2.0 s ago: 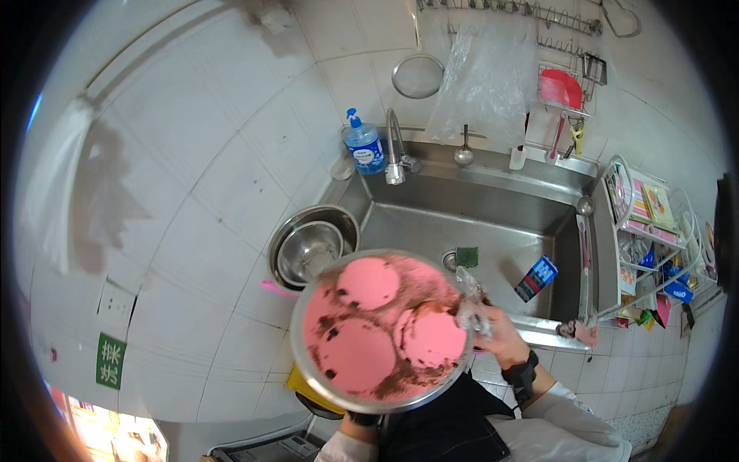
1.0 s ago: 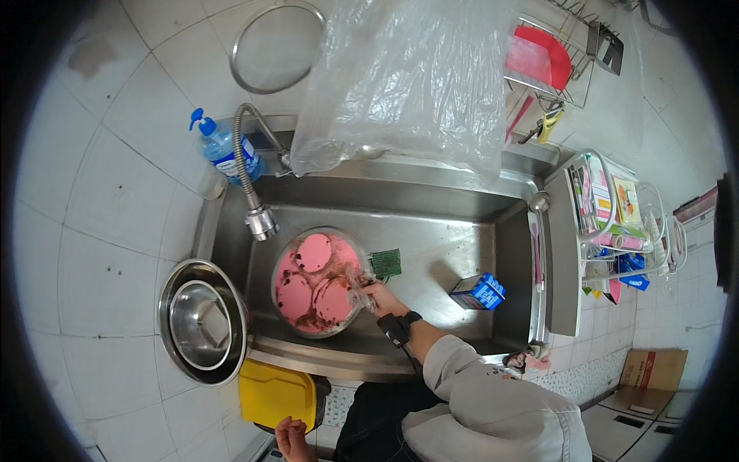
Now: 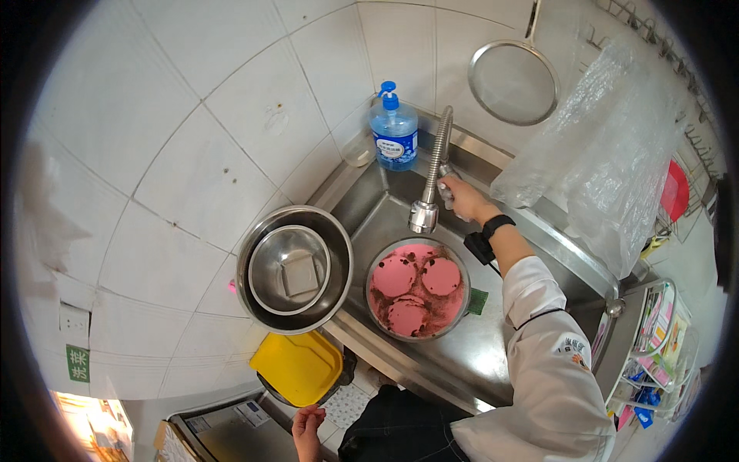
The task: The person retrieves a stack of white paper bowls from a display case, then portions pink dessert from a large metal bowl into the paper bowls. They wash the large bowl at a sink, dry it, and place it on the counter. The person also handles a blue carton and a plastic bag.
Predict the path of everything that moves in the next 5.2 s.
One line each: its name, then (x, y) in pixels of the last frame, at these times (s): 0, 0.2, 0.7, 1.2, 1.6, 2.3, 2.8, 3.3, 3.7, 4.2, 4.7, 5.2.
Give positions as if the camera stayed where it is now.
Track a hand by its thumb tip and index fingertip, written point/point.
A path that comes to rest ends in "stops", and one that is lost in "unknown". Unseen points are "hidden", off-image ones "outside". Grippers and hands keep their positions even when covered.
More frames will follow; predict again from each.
crumpled clear plastic glove: (446, 191) (451, 198) (466, 303) (417, 215) (441, 247) (416, 288) hidden hidden hidden hidden hidden hidden
left hand: (316, 413)/(317, 405) (311, 414)/(313, 406) (319, 405)/(324, 399) (311, 414)/(316, 408) (322, 415)/(327, 410) (320, 418)/(324, 413) (323, 419)/(328, 415) (324, 416)/(329, 412) (323, 415)/(328, 410) (330, 412)/(336, 407) (328, 412)/(333, 407) (333, 408)/(339, 404)
right hand: (451, 201)/(440, 182) (455, 208)/(445, 191) (456, 281)/(460, 274) (411, 197)/(422, 189) (434, 245)/(439, 228) (413, 285)/(415, 278) (437, 289)/(424, 272) (416, 287)/(410, 274) (417, 303)/(404, 294) (398, 310)/(385, 304) (422, 313)/(414, 303) (445, 317)/(427, 305)

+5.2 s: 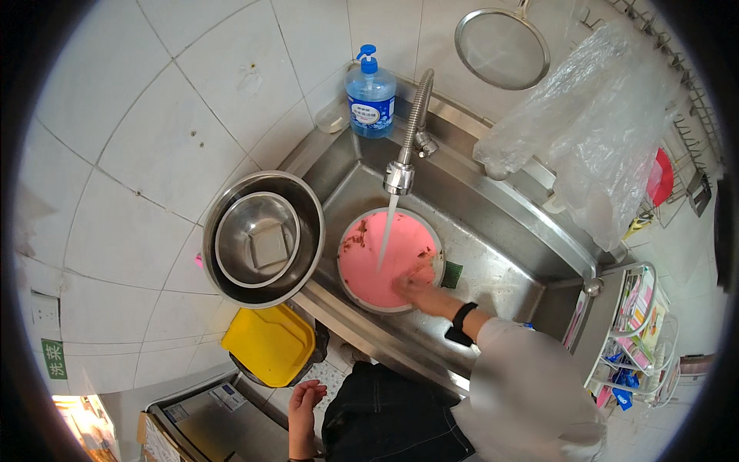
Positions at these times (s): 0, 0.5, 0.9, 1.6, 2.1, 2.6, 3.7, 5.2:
right hand: (419, 290)/(401, 277) (420, 267)/(418, 249) (440, 292)/(422, 278) (429, 271)/(420, 253) (427, 266)/(424, 247) (420, 272)/(414, 254) (425, 284)/(415, 266) (429, 265)/(418, 248)

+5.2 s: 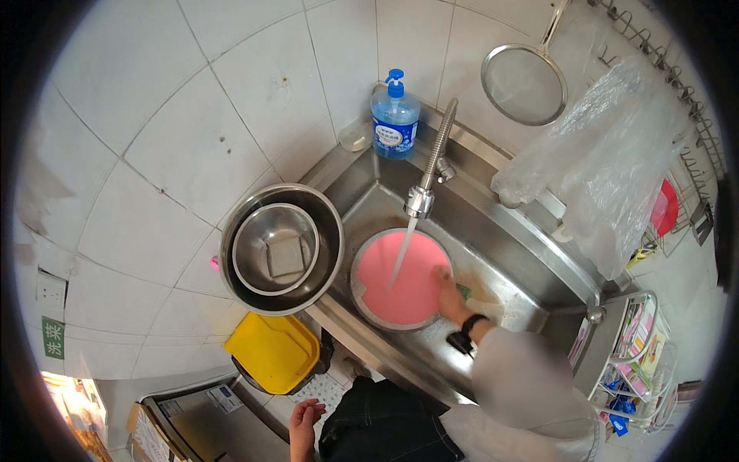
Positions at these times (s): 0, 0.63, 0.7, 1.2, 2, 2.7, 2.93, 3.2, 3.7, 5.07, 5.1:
pink-topped metal cake turntable: (402, 278) (402, 280) (401, 279) (403, 279) (400, 280) (400, 280) (400, 280) (400, 280) (400, 280) (443, 280) (445, 280)
crumpled clear plastic glove: hidden hidden hidden (415, 290) (404, 292) (432, 289) (386, 303) hidden hidden hidden hidden
left hand: (308, 405)/(314, 401) (310, 404)/(316, 399) (307, 405)/(313, 400) (309, 400)/(315, 395) (310, 404)/(317, 399) (303, 427)/(308, 420) (294, 428)/(298, 421) (284, 433)/(288, 427) (287, 416)/(291, 408) (389, 311)/(399, 308) (387, 308)/(397, 305)
right hand: (438, 286)/(428, 269) (384, 276)/(375, 266) (393, 277)/(385, 265) (414, 295)/(406, 286) (402, 277)/(399, 277) (425, 290)/(428, 279) (379, 310)/(381, 293) (283, 365)/(266, 352) (411, 253)/(401, 249) (476, 297)/(471, 297) (483, 300)/(477, 299)

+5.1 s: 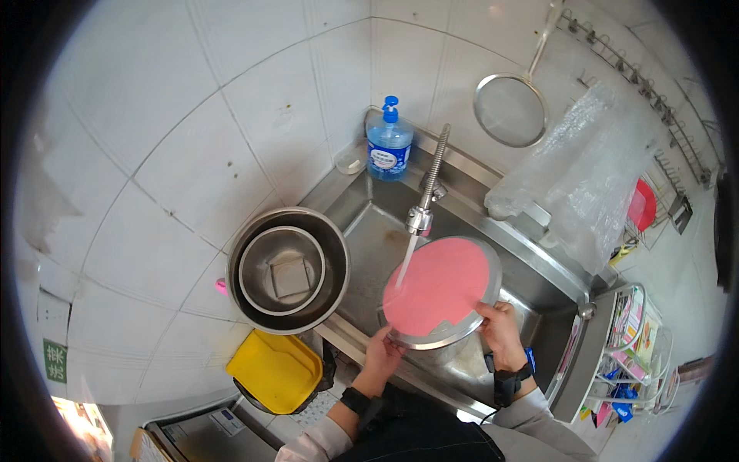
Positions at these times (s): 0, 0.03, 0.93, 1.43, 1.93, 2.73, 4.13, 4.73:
pink-topped metal cake turntable: (441, 291) (443, 291) (427, 304) (433, 311) (455, 319) (492, 323) (444, 342) outside
left hand: (393, 323)/(401, 321) (391, 321)/(399, 318) (423, 338)/(421, 324) (426, 340)/(427, 331) (464, 345)/(472, 341) (475, 349)/(482, 338) (440, 397)/(444, 379) outside
right hand: (475, 303)/(470, 304) (481, 305)/(475, 306) (435, 203)/(441, 203) (464, 253)/(467, 242) (498, 361)/(491, 350) (524, 345)/(521, 336) (524, 353)/(511, 347) outside

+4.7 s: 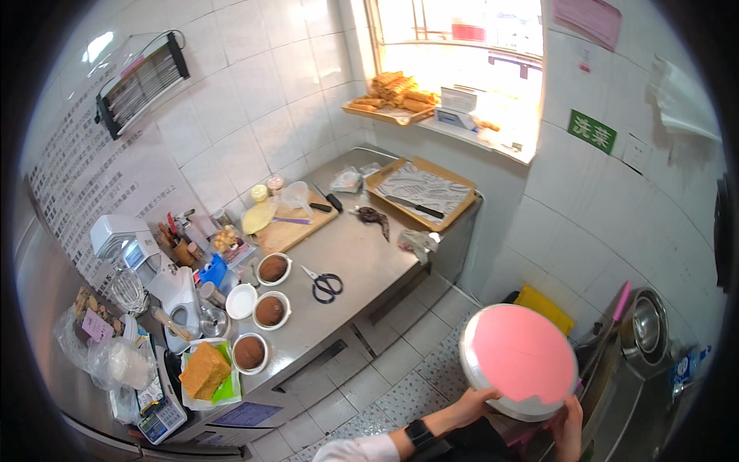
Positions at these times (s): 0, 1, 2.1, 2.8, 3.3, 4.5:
pink-topped metal cake turntable: (520, 362) (403, 331) (392, 295) (363, 251) (355, 248) (359, 254)
gray wiping cloth: (416, 243) (351, 364) (442, 259) (417, 248) (345, 228) (402, 256)
left hand: (499, 393)/(507, 379) (425, 394)/(424, 380) (381, 360)/(368, 345) (378, 309)/(375, 299) (336, 298)/(337, 294) (322, 295)/(327, 292)
right hand: (566, 398)/(555, 396) (391, 369)/(364, 368) (441, 265)/(427, 269) (411, 266)/(409, 251) (344, 253)/(330, 243) (404, 252)/(405, 249)

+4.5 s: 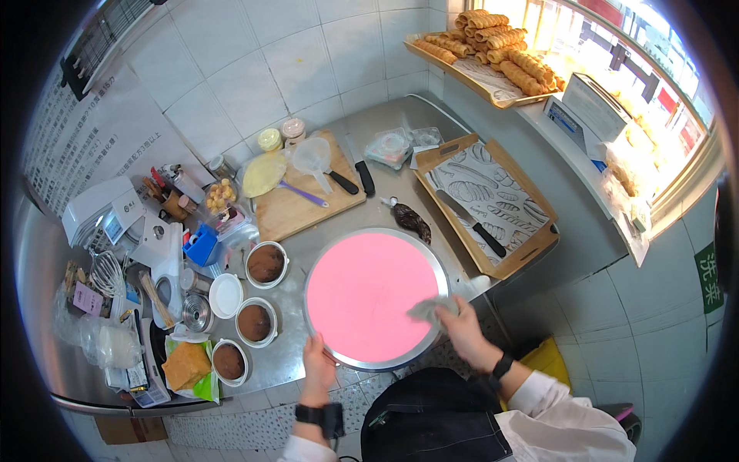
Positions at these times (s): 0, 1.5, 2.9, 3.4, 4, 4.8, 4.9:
pink-topped metal cake turntable: (375, 298) (379, 299) (367, 239) (367, 239) (367, 239) hidden hidden
gray wiping cloth: (432, 310) (434, 301) (421, 325) (397, 327) (458, 267) hidden hidden
left hand: (316, 330)/(325, 324) (353, 352)/(351, 343) (402, 318)/(418, 323) (352, 397)/(353, 371) (290, 446)/(291, 438) outside outside
right hand: (437, 305)/(440, 293) (436, 308)/(429, 299) (418, 356)/(403, 323) (401, 339)/(384, 327) (427, 376)/(433, 379) outside outside

